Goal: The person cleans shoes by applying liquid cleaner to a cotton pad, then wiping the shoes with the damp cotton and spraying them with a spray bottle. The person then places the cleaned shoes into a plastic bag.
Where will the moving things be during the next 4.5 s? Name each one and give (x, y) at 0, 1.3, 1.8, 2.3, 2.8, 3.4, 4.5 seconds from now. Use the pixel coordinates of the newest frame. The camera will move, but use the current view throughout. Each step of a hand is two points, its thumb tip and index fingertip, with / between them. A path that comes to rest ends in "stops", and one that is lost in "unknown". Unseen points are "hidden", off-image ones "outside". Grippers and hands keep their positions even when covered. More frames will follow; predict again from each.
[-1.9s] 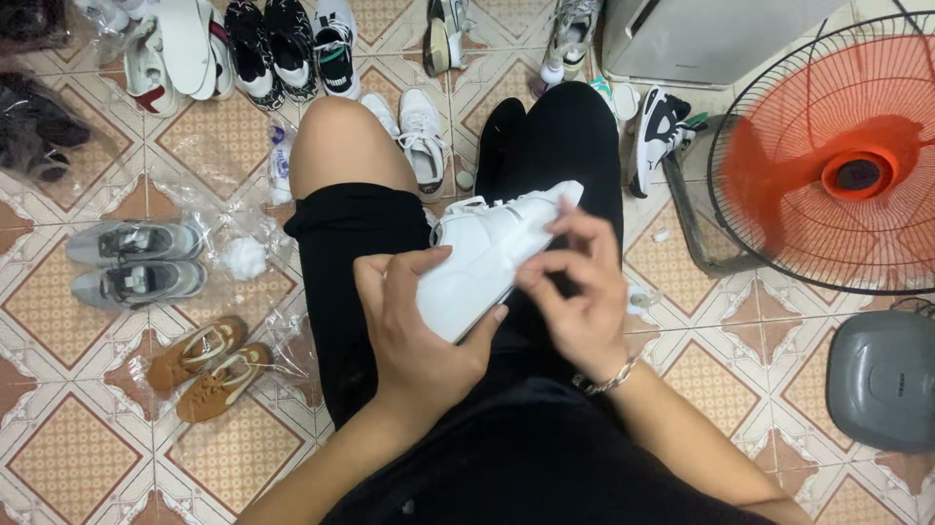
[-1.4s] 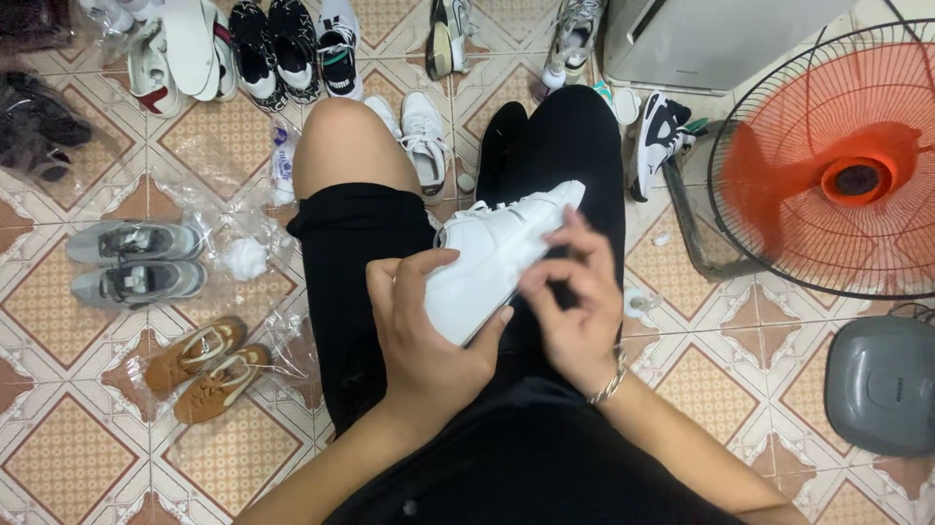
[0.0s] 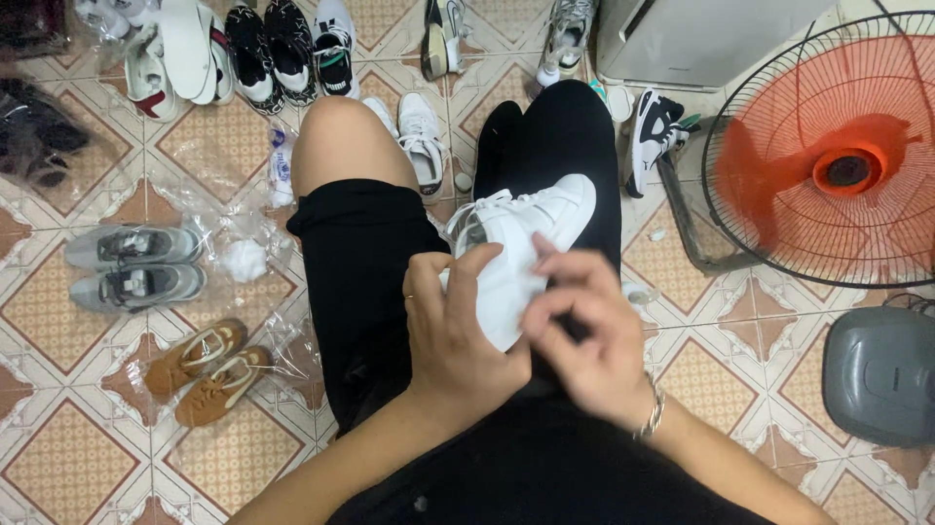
white Lacoste sneaker: (520, 245) (572, 251) (556, 255) (537, 247) (519, 252) (594, 230) (653, 254)
small white cotton pad: hidden (578, 344) (597, 286) hidden hidden (685, 213) (751, 317)
left hand: (531, 314)/(489, 246) (596, 316)/(578, 246) (580, 309)/(528, 239) (560, 290)/(485, 237) (536, 302)/(458, 258) (599, 294)/(571, 222) (588, 317)/(549, 262)
right hand: (526, 317)/(532, 310) (604, 316)/(605, 313) (603, 295)/(604, 296) (577, 286)/(578, 287) (564, 276)/(571, 279) (709, 209)/(694, 222) (742, 324)/(768, 318)

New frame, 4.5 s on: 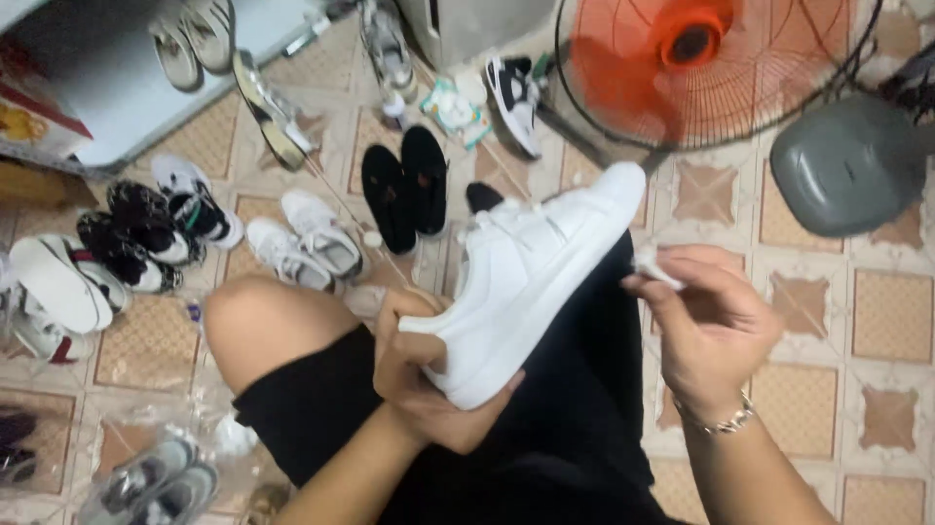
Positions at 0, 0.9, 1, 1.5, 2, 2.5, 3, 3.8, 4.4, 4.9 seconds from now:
white Lacoste sneaker: (529, 280) (532, 328) (529, 330) (535, 324) (533, 324) (538, 326) (537, 326) (538, 322) (523, 324) (509, 331)
small white cotton pad: (652, 268) (560, 338) (554, 355) (562, 341) (570, 327) (577, 314) hidden hidden (651, 256) (613, 268)
left hand: (510, 365)/(440, 351) (522, 401)/(488, 405) (521, 399)/(485, 406) (524, 403)/(493, 405) (524, 404)/(497, 408) (526, 399)/(487, 402) (523, 402)/(489, 401) (520, 408)/(487, 404) (494, 400)/(448, 402) (480, 408)/(434, 407)
right hand: (649, 278)/(665, 262) (566, 346)/(562, 341) (564, 348)/(562, 346) (569, 348)/(564, 343) (568, 351)/(563, 346) (584, 326)/(581, 321) (583, 318)/(585, 313) (582, 328)/(581, 322) (650, 257)/(656, 249) (619, 263)/(619, 258)

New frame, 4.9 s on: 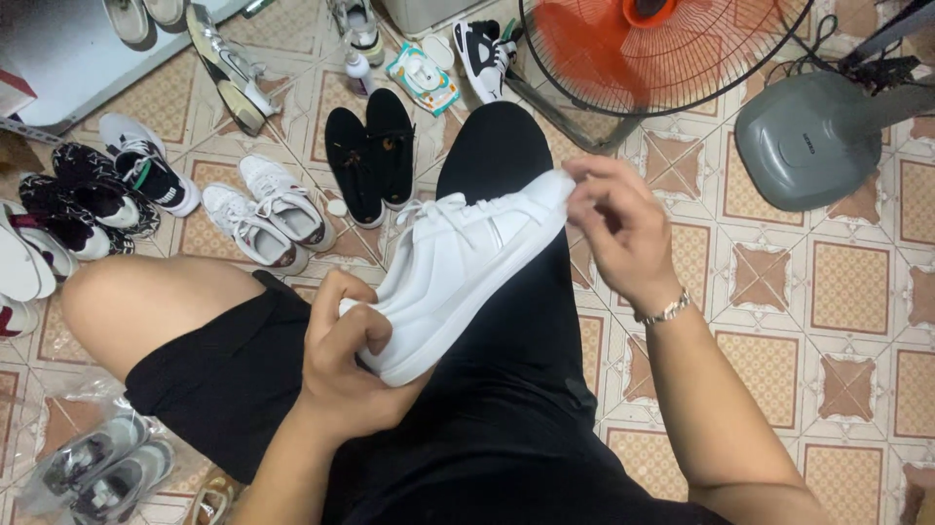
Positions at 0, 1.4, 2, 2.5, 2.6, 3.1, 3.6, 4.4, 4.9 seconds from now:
white Lacoste sneaker: (459, 271) (457, 248) (471, 239) (476, 243) (494, 255) (542, 246) (554, 245) (571, 227) (509, 258)
small white cotton pad: (567, 210) (512, 238) (491, 288) (495, 308) (553, 292) (586, 300) (626, 232) (651, 229) (562, 258)
left hand: (431, 350)/(380, 346) (444, 327)/(378, 318) (477, 302)/(410, 295) (499, 310)/(423, 288) (531, 353)/(456, 300) (589, 309)/(560, 194) (601, 315)/(534, 172) (578, 287)/(546, 180) (521, 305)/(510, 196)
right hand: (572, 205)/(572, 200) (513, 245)/(516, 242) (496, 290)/(500, 286) (501, 309)/(507, 303) (547, 293)/(551, 290) (608, 287)/(616, 278) (634, 235)/(633, 231) (670, 227)/(669, 214) (578, 248)/(578, 240)

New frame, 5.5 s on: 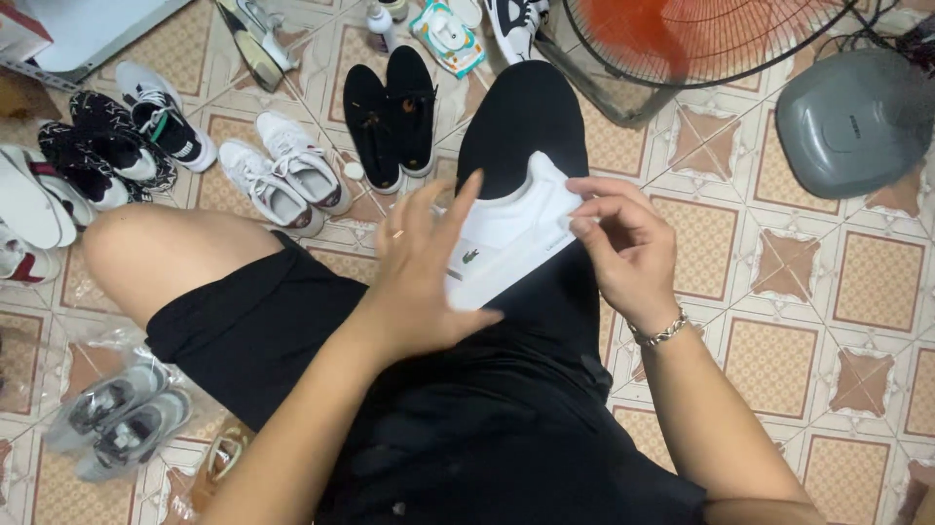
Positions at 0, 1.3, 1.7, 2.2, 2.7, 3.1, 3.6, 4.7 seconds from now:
white Lacoste sneaker: (500, 241) (513, 246) (518, 250) (516, 252) (511, 242) (530, 226) (550, 259) (596, 163)
small white cotton pad: (570, 220) (505, 327) (521, 318) (557, 281) (581, 273) (534, 377) (625, 305) (673, 236)
left hand: (493, 320)/(474, 181) (447, 351)/(465, 296) (454, 358)/(476, 297) (453, 352)/(470, 296) (542, 342)/(487, 303) (575, 352)/(530, 313) (611, 322)/(501, 323) (668, 223)/(714, 113)
right hand: (572, 219)/(574, 218) (521, 318)/(520, 314) (534, 310)/(533, 310) (561, 280)/(564, 275) (582, 272)/(588, 268) (559, 360)/(561, 354) (622, 304)/(630, 297) (698, 215)/(714, 214)

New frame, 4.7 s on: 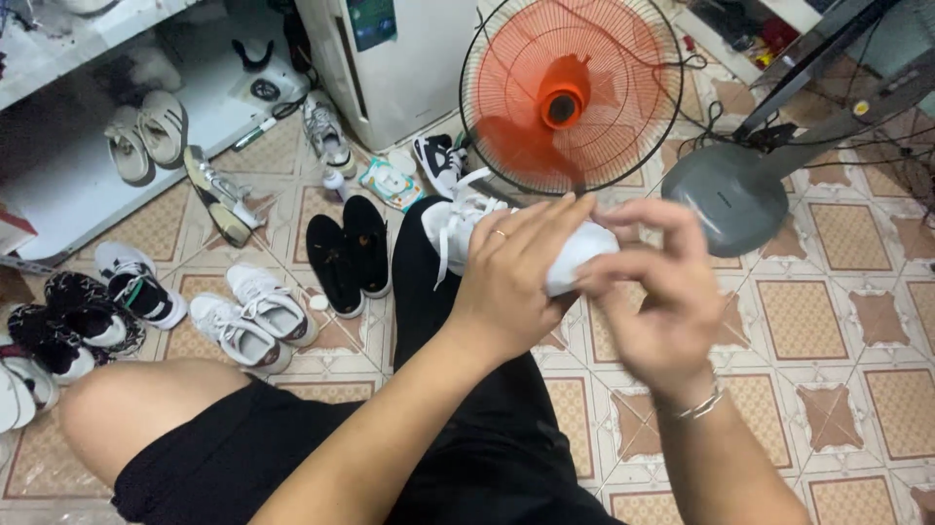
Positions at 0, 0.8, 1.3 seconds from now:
white Lacoste sneaker: (519, 241) (501, 251) (473, 264)
left hand: (581, 277)/(583, 198) (573, 293)/(574, 221) (534, 290)/(545, 245)
right hand: (587, 263)/(597, 261) (597, 256)/(593, 252) (592, 290)/(598, 293)

